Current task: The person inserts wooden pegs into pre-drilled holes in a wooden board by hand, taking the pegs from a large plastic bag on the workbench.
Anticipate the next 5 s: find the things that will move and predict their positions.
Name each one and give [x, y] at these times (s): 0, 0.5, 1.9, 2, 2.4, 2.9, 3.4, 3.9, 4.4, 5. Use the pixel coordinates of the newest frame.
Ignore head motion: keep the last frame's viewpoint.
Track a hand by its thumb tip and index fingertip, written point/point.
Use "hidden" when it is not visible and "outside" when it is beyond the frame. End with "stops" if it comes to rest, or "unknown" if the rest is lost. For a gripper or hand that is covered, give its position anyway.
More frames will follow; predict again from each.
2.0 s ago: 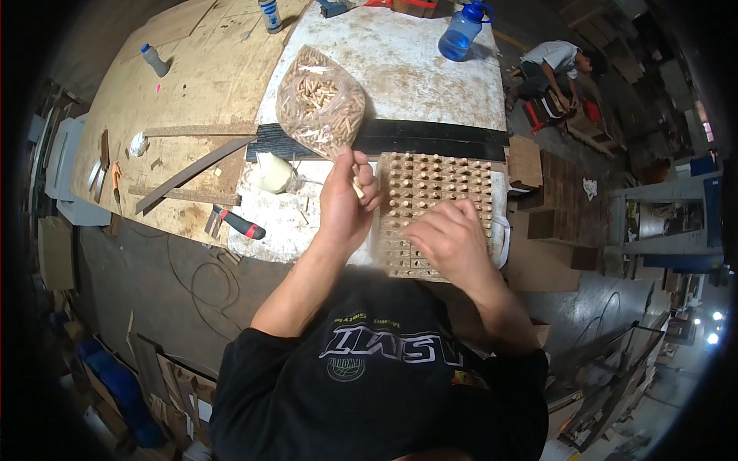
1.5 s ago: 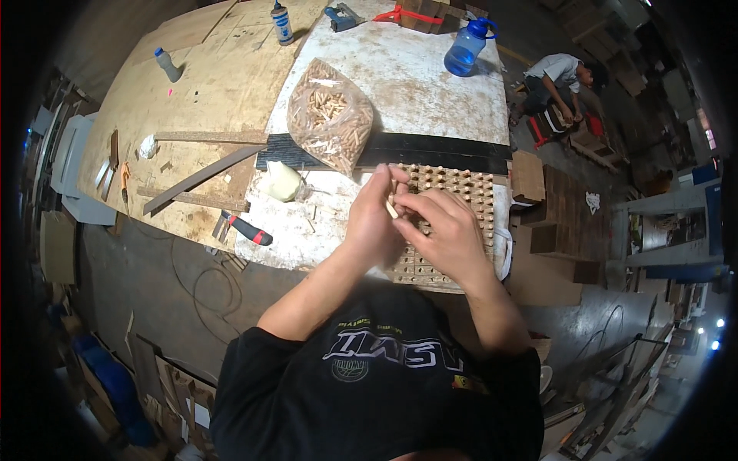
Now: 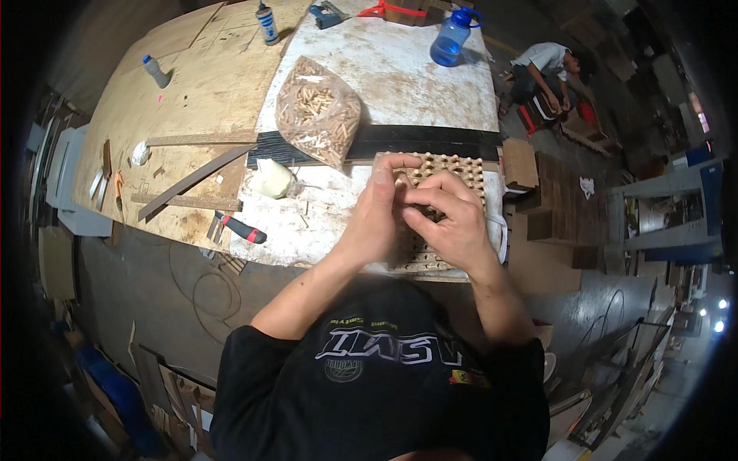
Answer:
left hand: [383, 168]/[418, 174] [420, 195]/[423, 203] [442, 189]/[446, 190] [441, 192]/[444, 192] [434, 180]/[444, 183] [419, 173]/[445, 173] [417, 178]/[445, 187] [430, 191]/[456, 158] [402, 158]/[439, 145] [401, 162]/[446, 162]
right hand: [407, 209]/[406, 192] [485, 238]/[489, 233] [475, 238]/[480, 235] [476, 242]/[480, 239] [467, 237]/[469, 228] [462, 224]/[465, 213] [457, 244]/[458, 239] [441, 234]/[448, 216] [453, 224]/[458, 217] [444, 247]/[444, 243]

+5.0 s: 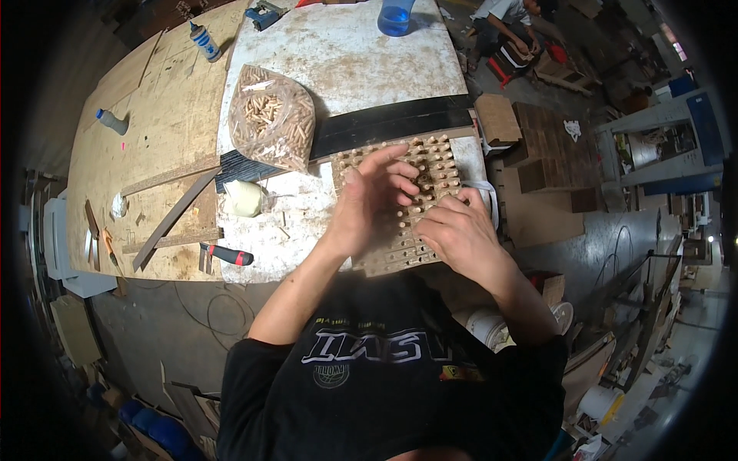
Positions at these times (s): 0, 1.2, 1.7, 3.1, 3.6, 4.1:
handful of wooden pegs: hidden hidden hidden [343, 192] [363, 206] [368, 209]
small wooden peg: hidden hidden hidden [373, 195] [442, 227] hidden
left hand: [346, 170]/[406, 148] [285, 124]/[279, 126] [276, 99]/[269, 98] [359, 171]/[372, 198] [337, 162]/[370, 184] [339, 165]/[375, 187]
right hand: [425, 236]/[423, 233] [428, 206]/[431, 201] [423, 198]/[424, 193] [379, 200]/[384, 188] [454, 226]/[453, 219] [409, 237]/[410, 234]

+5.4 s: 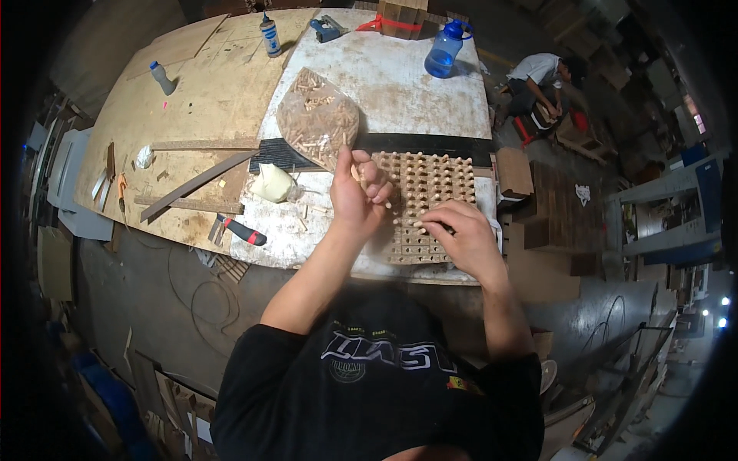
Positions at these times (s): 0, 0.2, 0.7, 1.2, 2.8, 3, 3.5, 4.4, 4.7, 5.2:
handful of wooden pegs: [359, 176] [361, 179] [371, 183] [346, 182] [351, 183] [358, 183] [369, 184] [393, 185] [427, 210] hidden
small wooden peg: hidden hidden [402, 212] [395, 231] hidden hidden hidden hidden hidden hidden
left hand: [344, 147]/[362, 158] [346, 149]/[365, 161] [358, 152]/[375, 163] [332, 152]/[348, 162] [337, 156]/[355, 167] [343, 154]/[362, 167] [394, 156]/[417, 187] [414, 169]/[421, 197] [449, 209]/[441, 214] [442, 231]/[457, 178]
right hand: [428, 224]/[430, 218] [419, 234]/[419, 229] [401, 221]/[407, 212] [403, 234]/[401, 225] [394, 239]/[392, 233] [391, 241]/[388, 238] [409, 209]/[409, 191] [471, 246]/[474, 244] [464, 229]/[469, 213] [446, 220]/[450, 209]

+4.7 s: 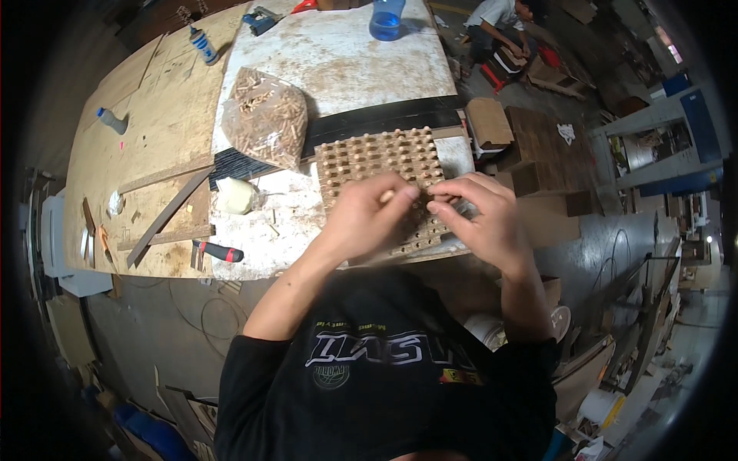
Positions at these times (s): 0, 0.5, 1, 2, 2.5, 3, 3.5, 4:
left hand: [410, 192]/[404, 197] [409, 216]/[414, 153] [405, 196]/[403, 156] [347, 156]/[395, 148] [346, 153]/[397, 157] [342, 141]/[402, 150] [325, 145]/[384, 160] [324, 149]/[383, 165]
right hand: [430, 212]/[433, 193] [408, 205]/[412, 191] [445, 222]/[445, 216] [434, 193]/[437, 185] [424, 232]/[426, 229] [412, 226]/[413, 207] [427, 213]/[429, 203] [410, 231]/[412, 227]

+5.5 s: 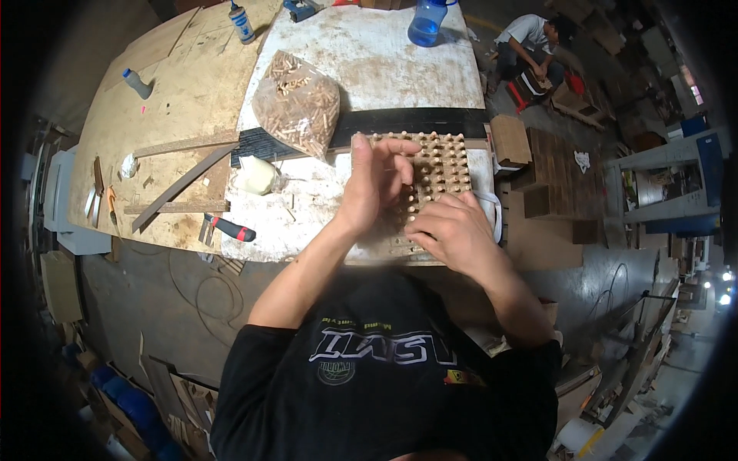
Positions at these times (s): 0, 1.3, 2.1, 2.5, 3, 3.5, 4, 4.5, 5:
handful of wooden pegs: hidden hidden hidden hidden [299, 78] [273, 22] [379, 166] [363, 190] [368, 192]
small wooden peg: hidden hidden hidden hidden hidden hidden [387, 185] [404, 229] hidden
left hand: [354, 131]/[414, 153] [294, 134]/[350, 140] [299, 110]/[295, 105] [312, 114]/[311, 110] [310, 83]/[302, 80] [281, 5]/[290, 20] [390, 151]/[394, 167] [355, 148]/[370, 164] [361, 150]/[378, 169]
right hand: [413, 237]/[414, 227] [434, 210]/[438, 204] [427, 205]/[428, 198] [428, 204]/[428, 199] [427, 202]/[429, 195] [426, 199]/[428, 193] [383, 194]/[390, 174] [417, 234]/[420, 226] [391, 238]/[392, 233]

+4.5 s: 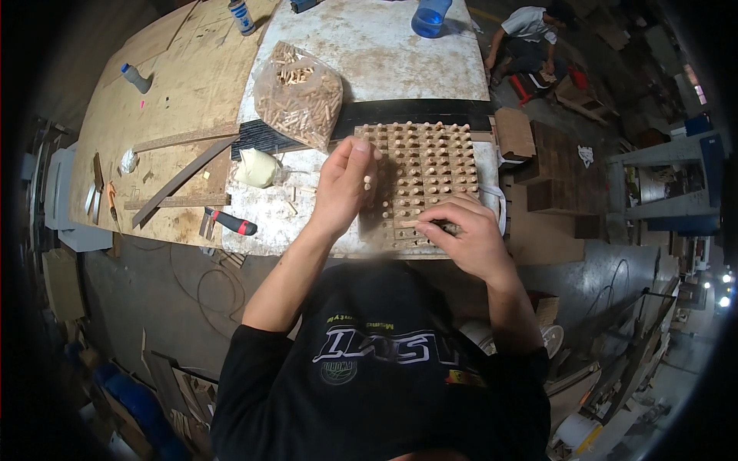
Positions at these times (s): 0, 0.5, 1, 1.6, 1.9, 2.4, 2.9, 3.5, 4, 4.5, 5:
handful of wooden pegs: [367, 183] [371, 185] [356, 178] [307, 197] [350, 195] hidden hidden [372, 199] hidden hidden hidden
left hand: [359, 139]/[374, 156] [365, 142]/[382, 162] [341, 137]/[361, 156] [283, 157]/[313, 172] [324, 149]/[357, 165] [314, 148]/[343, 168] [337, 153]/[365, 174] [332, 153]/[386, 176] [379, 165]/[402, 188] [363, 164]/[393, 190] [370, 157]/[399, 186]
right hand: [422, 228]/[425, 220] [395, 232]/[397, 227] [377, 229]/[383, 203] [338, 212]/[331, 179] [348, 208]/[349, 192] [387, 226]/[388, 218] [386, 236]/[375, 231] [377, 225]/[380, 202] [488, 223]/[490, 214] [481, 229]/[481, 224] [473, 232]/[474, 230]

